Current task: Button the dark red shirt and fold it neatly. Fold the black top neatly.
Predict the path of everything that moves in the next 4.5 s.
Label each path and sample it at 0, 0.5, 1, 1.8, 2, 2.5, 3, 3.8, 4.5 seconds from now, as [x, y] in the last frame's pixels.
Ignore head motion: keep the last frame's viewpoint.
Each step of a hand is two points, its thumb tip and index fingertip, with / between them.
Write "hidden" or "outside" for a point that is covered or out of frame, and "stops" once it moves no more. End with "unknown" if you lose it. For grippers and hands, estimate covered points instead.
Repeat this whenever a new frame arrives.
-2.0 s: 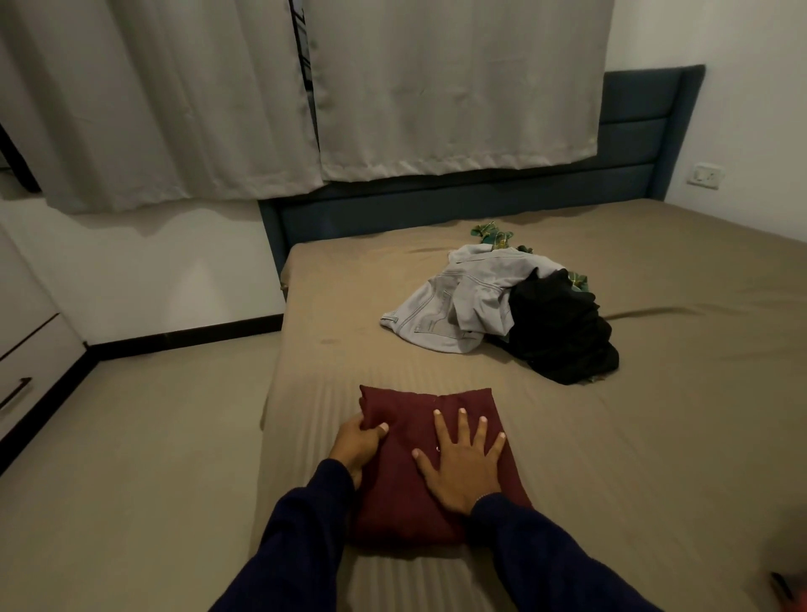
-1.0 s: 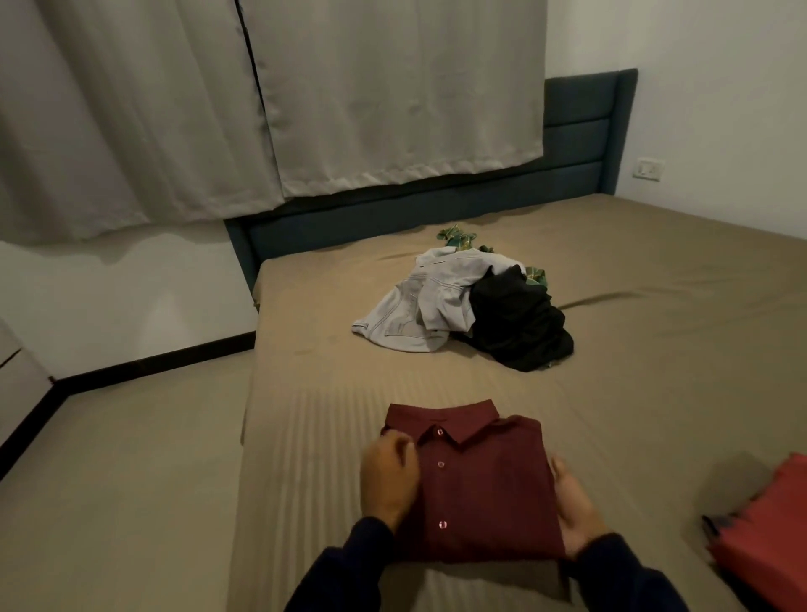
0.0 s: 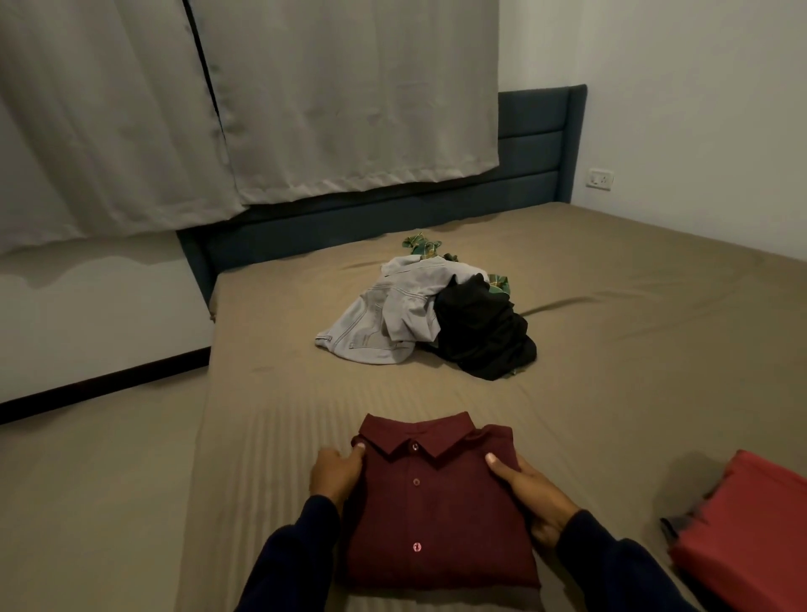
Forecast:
dark red collared shirt: [439, 507] [487, 491] [781, 537] outside stops
black short-sleeved top: [483, 328] [483, 328] [483, 328] [483, 328] [483, 328] [479, 330] [492, 398] [495, 521] [491, 438]
left hand: [364, 441]/[335, 441] [445, 416]/[447, 402] [749, 396]/[740, 379] [614, 407]/[594, 407] [502, 386]/[493, 378] [445, 402]/[439, 384] [455, 384]/[454, 402] [448, 456]/[448, 438] [367, 325]/[383, 328]
right hand: [483, 455]/[482, 451] [564, 461]/[563, 445] outside [749, 455]/[775, 437] [543, 391]/[555, 369] [486, 362]/[491, 323] [441, 453]/[449, 459] [478, 484]/[485, 459] [560, 405]/[573, 380]

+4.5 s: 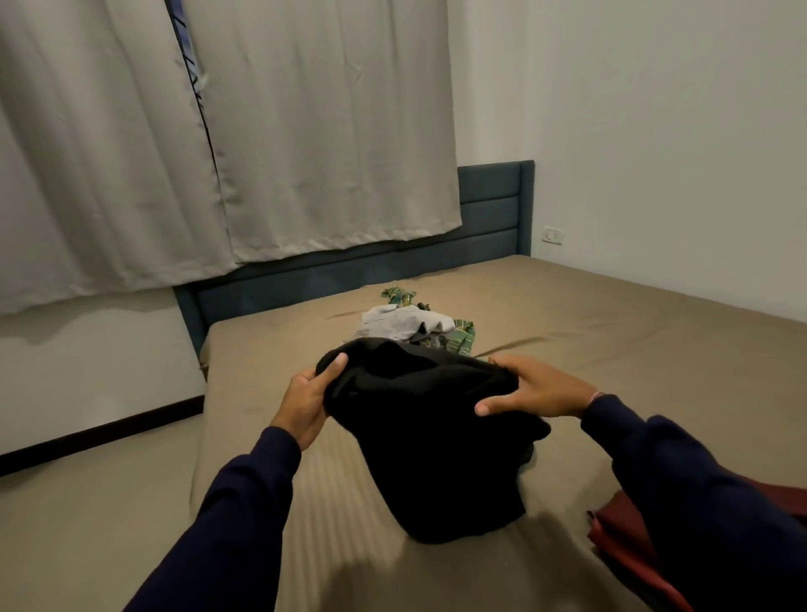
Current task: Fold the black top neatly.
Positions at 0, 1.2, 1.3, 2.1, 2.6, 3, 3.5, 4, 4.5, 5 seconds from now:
black short-sleeved top: [435, 435] [434, 512] [427, 511] [430, 288] [448, 292] [454, 334] [484, 330] [439, 314] [398, 422] [409, 436]
left hand: [345, 356]/[357, 360] [384, 483]/[386, 493] [392, 464]/[393, 485] [315, 216]/[266, 187] [232, 79]/[226, 75] [258, 125]/[221, 168] outside outside [304, 333]/[300, 336] [323, 363]/[321, 364]
right hand: [476, 405]/[489, 390] [473, 433]/[485, 441] [468, 422]/[477, 437] [538, 191]/[575, 198] [613, 80]/[615, 74] [616, 108]/[649, 129] outside/[681, 39] outside [460, 308]/[466, 312] [451, 337]/[454, 339]

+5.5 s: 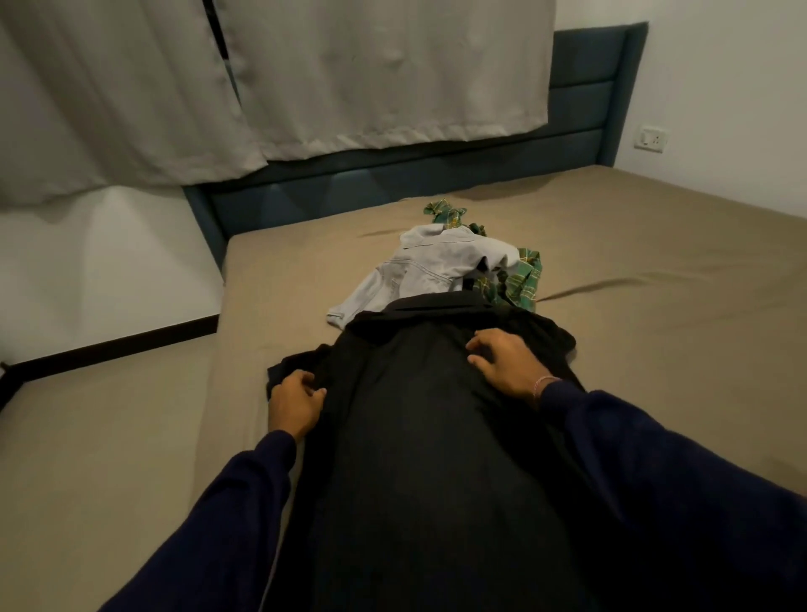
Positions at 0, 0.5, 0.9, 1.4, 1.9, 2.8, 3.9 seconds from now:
black short-sleeved top: [426, 461] [443, 436] [439, 422] [456, 434] [471, 441] [510, 528] [531, 559]
left hand: [325, 394]/[313, 384] [314, 473]/[294, 487] [319, 470]/[307, 471] [356, 471]/[347, 468] [414, 502]/[397, 486] outside outside
right hand: [471, 361]/[470, 351] [326, 396]/[344, 371] [301, 391]/[318, 379] [406, 328]/[388, 327] [434, 339]/[428, 343] [436, 487]/[446, 496] [524, 602]/[538, 590]

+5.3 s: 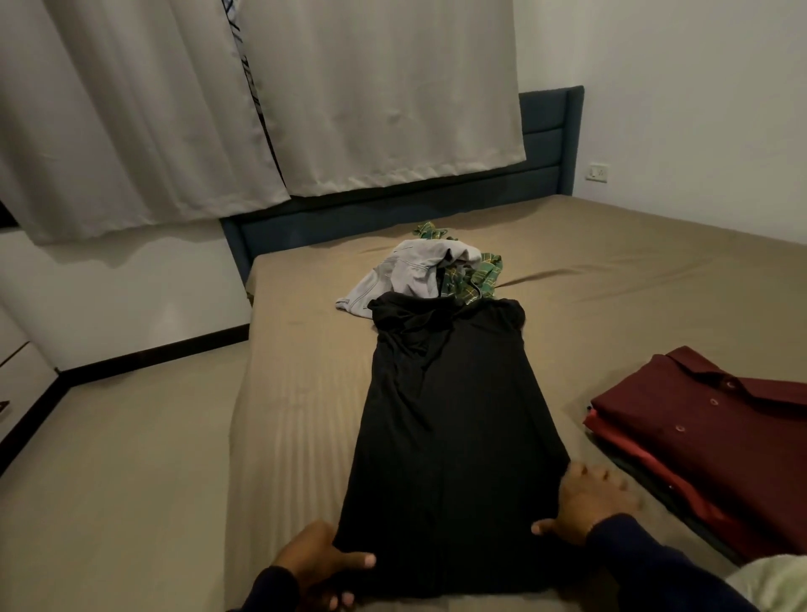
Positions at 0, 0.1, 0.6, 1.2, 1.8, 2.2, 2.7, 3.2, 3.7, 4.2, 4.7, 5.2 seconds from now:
black short-sleeved top: [454, 448] [454, 447] [464, 413] [448, 378] [449, 365] [449, 356] [447, 345] [450, 355] stops
left hand: [379, 557]/[360, 558] [371, 561]/[348, 556] [396, 418]/[394, 421] [401, 364]/[402, 350] [405, 338]/[404, 325] [421, 334]/[412, 312] [425, 331]/[418, 310] [409, 323]/[405, 325] [402, 335]/[399, 318] [418, 334]/[411, 313] [424, 331]/[415, 311] [422, 338]/[432, 322]
right hand: [528, 524]/[575, 483] [506, 491]/[533, 441] [416, 405]/[425, 392] [438, 323]/[444, 330] [416, 338]/[434, 312] [472, 318]/[483, 325] [421, 316]/[411, 309] [384, 288]/[389, 299] [386, 304]/[389, 291] [450, 316]/[463, 309] [458, 321]/[474, 320] [459, 338]/[486, 333]

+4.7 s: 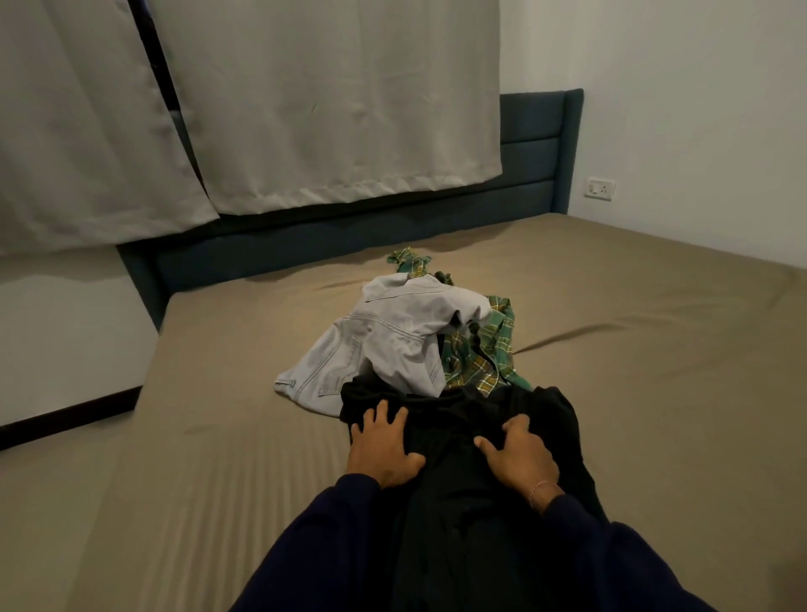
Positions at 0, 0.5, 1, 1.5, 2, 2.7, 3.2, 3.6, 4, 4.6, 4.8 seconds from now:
black short-sleeved top: [460, 505] [460, 505] [473, 515] [477, 524] [458, 526] [470, 504] [478, 502] [467, 507] [470, 509] [438, 525] [442, 527]
left hand: [419, 454]/[402, 409] [417, 474]/[432, 439] [411, 400]/[421, 419] [385, 430]/[366, 429] [513, 489]/[510, 477] [559, 462]/[518, 413] [593, 449]/[537, 400] [603, 474]/[553, 445] [630, 521]/[619, 532] [490, 514]/[482, 522] [470, 514]/[469, 517]
right hand: [476, 438]/[502, 433] [483, 478]/[527, 462] [380, 486]/[397, 428] [362, 533]/[375, 478] [561, 467]/[580, 441] [671, 414]/[697, 428] [655, 389]/[675, 396] [652, 444]/[667, 450] [652, 408]/[646, 407] [454, 408]/[445, 386] [472, 418]/[459, 400]

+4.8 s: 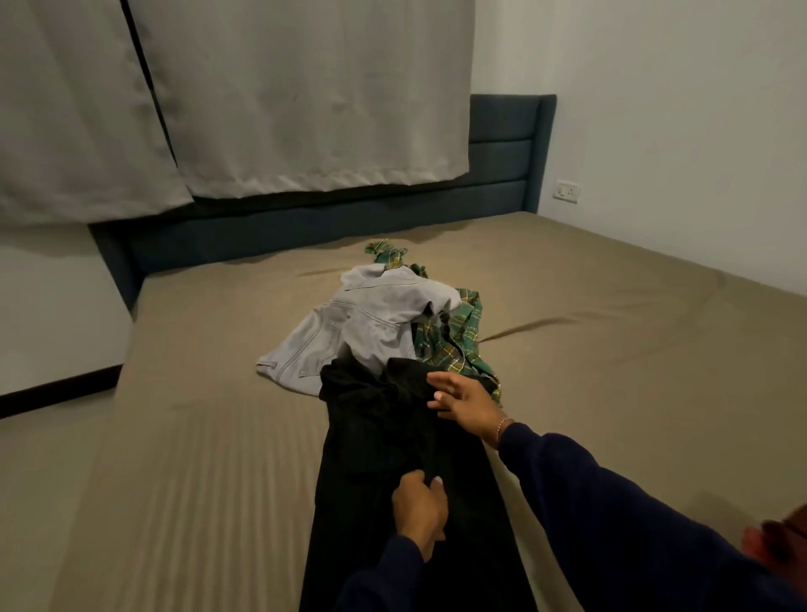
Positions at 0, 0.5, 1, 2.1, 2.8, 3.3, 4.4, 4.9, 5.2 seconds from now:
black short-sleeved top: [410, 492] [401, 527] [401, 567] [407, 604] [403, 528] [403, 528] outside outside [411, 597]
left hand: [434, 476]/[433, 478] [465, 548]/[448, 540] outside outside [453, 571]/[451, 577] [441, 483]/[429, 477] outside outside outside
right hand: [439, 395]/[428, 380] outside outside outside outside outside/[436, 610] outside outside outside

